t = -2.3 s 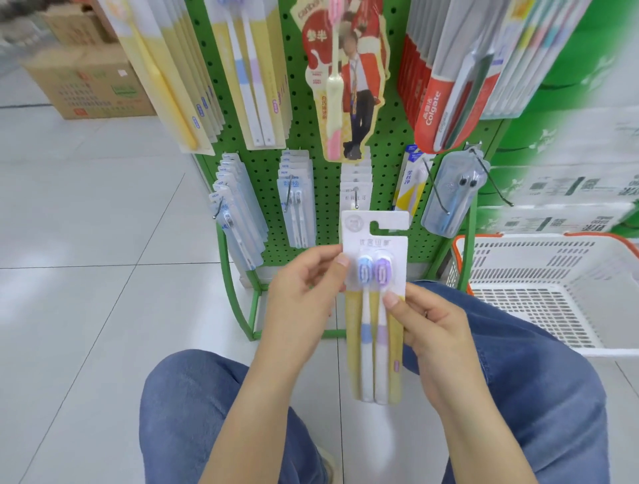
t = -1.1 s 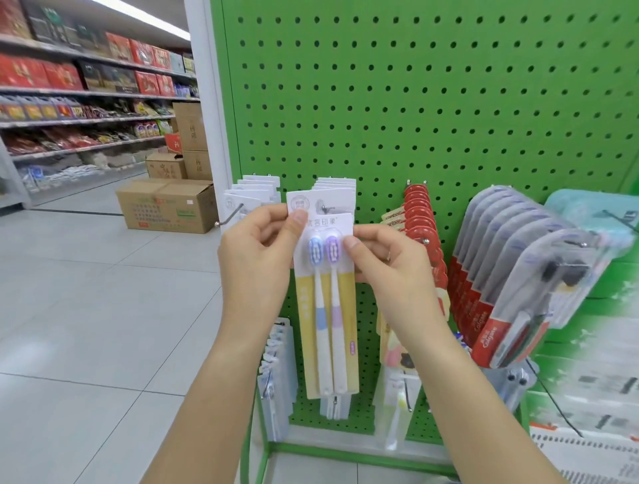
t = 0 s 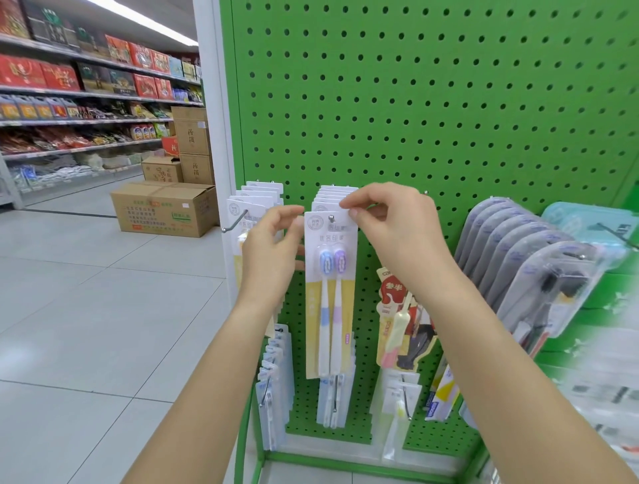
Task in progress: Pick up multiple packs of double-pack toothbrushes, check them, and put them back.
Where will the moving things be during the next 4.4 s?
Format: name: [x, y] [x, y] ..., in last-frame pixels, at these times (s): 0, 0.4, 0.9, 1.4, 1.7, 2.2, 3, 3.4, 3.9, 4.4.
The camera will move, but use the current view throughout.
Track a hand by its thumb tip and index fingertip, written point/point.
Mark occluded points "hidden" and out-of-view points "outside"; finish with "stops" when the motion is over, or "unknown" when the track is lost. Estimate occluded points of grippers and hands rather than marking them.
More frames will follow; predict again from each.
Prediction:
blue and purple toothbrush double pack: hidden hidden [307, 284] [287, 320] [272, 376] outside outside outside outside outside
left hand: [299, 213]/[306, 207] [313, 225]/[319, 219] [297, 216]/[304, 219] [261, 267]/[267, 274] [250, 308]/[258, 318] [319, 411]/[324, 402] outside outside outside outside
right hand: [355, 208]/[339, 206] [359, 208]/[337, 211] [361, 202]/[338, 205] [378, 213]/[361, 203] [337, 337]/[326, 322] [388, 481]/[373, 483] outside outside outside outside

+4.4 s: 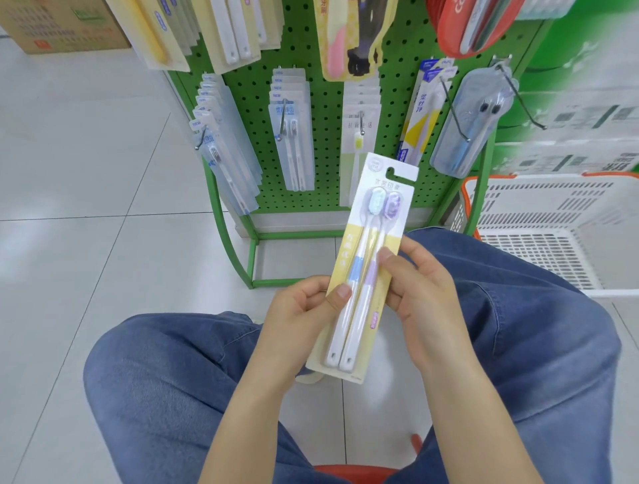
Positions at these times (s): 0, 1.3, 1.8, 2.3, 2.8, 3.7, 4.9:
blue and purple toothbrush double pack: [363, 269] [377, 253] [382, 251] [335, 284] [331, 282] [316, 158] outside
left hand: [349, 290]/[357, 286] [335, 302]/[342, 282] [347, 325]/[351, 301] [337, 246]/[341, 235] [319, 215]/[335, 228] [271, 113]/[282, 100] outside
right hand: [376, 252]/[370, 241] [386, 259]/[370, 247] [369, 264]/[362, 253] [335, 285]/[325, 288] [332, 291]/[324, 284] [337, 119]/[331, 163] outside

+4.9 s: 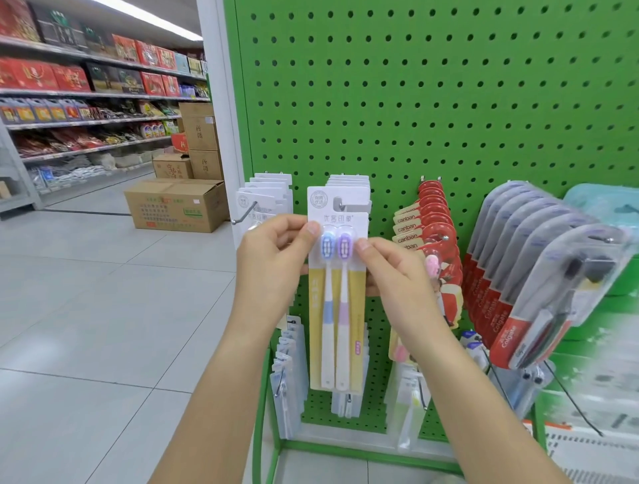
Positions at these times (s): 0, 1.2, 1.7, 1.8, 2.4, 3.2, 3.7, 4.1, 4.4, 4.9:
blue and purple toothbrush double pack: [336, 289] [280, 292] [286, 290] [298, 291] [292, 278] [319, 267] hidden hidden hidden hidden
left hand: [314, 220]/[322, 224] [256, 239]/[264, 241] [261, 237]/[271, 238] [273, 236]/[282, 238] [268, 229]/[274, 232] [316, 219]/[325, 205] [297, 211]/[312, 210] [321, 193]/[327, 185] [325, 196]/[327, 191] [318, 187]/[324, 188]
right hand: [360, 234]/[341, 259] [355, 200]/[344, 200] [354, 198]/[344, 198] [354, 198]/[345, 197] [356, 198]/[345, 198] [362, 199]/[364, 178] [358, 193]/[346, 183] [358, 192]/[345, 188] [350, 195]/[343, 187] [353, 195]/[344, 189]

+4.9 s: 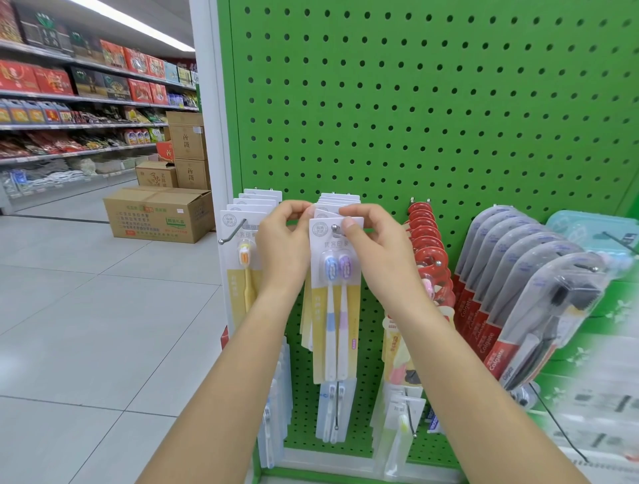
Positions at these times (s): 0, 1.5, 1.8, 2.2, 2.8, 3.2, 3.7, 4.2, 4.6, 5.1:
blue and purple toothbrush double pack: [337, 300] [321, 298] stops
blue and purple toothbrush double pack: [310, 279] [267, 358] [279, 382] outside outside outside outside outside outside outside
left hand: [310, 206]/[316, 207] [241, 269]/[245, 274] [254, 284]/[259, 290] [331, 370]/[339, 380] outside outside outside outside outside outside
right hand: [346, 216]/[337, 210] [363, 194]/[330, 215] [375, 201]/[355, 209] [435, 419]/[395, 378] outside outside outside outside outside outside

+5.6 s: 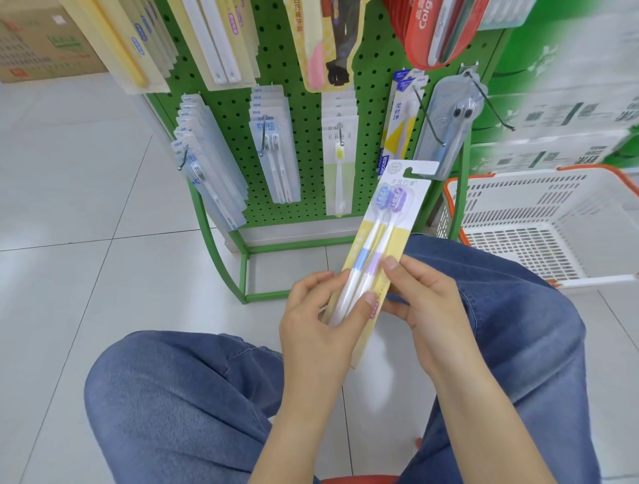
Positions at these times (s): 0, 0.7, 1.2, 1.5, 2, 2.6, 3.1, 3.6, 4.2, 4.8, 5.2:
blue and purple toothbrush double pack: [374, 261] [396, 254] [377, 242] [370, 255] [380, 254] [332, 294] [361, 317] [353, 330] [366, 295] [343, 274] [346, 283]
left hand: [376, 292]/[363, 270] [368, 321]/[353, 272] [342, 307]/[354, 286] [369, 321]/[364, 294] [361, 314]/[368, 294] [334, 270]/[341, 269] [364, 272]/[370, 298] [338, 260]/[361, 303] [354, 297]/[337, 256] [345, 300]/[349, 275] [348, 302]/[348, 283]
right hand: [384, 260]/[364, 255] [394, 260]/[396, 244] [379, 265]/[366, 264] [375, 269]/[365, 268] [384, 261]/[371, 258] [351, 284]/[342, 298] [394, 257]/[386, 257] [373, 266]/[367, 266] [400, 258]/[383, 257] [392, 258]/[389, 243] [368, 271]/[359, 257]

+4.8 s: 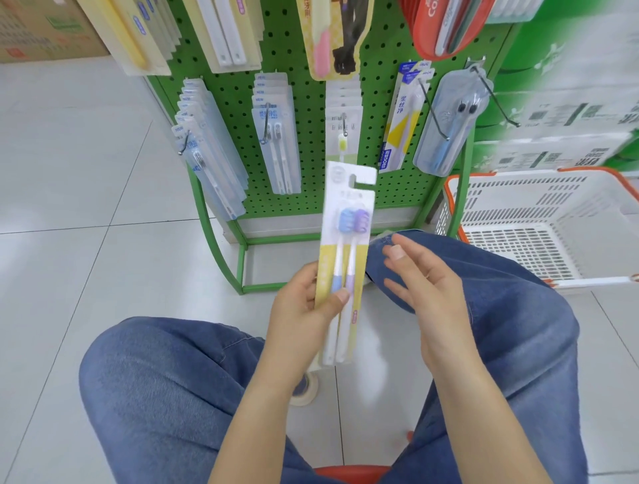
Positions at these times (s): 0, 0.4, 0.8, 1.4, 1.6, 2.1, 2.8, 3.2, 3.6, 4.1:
blue and purple toothbrush double pack: [222, 16] [222, 16] [222, 16] [222, 16] [222, 16] outside outside outside outside outside
blue and purple toothbrush double pack: [342, 264] [346, 273] [329, 232] [148, 13] outside outside outside outside hidden hidden
left hand: [344, 291]/[348, 265] [348, 292]/[348, 273] [294, 220]/[312, 209] outside outside outside outside outside outside outside
right hand: [393, 249]/[390, 235] [368, 262]/[359, 248] [359, 230]/[350, 224] [248, 43]/[226, 23] outside outside outside outside outside outside

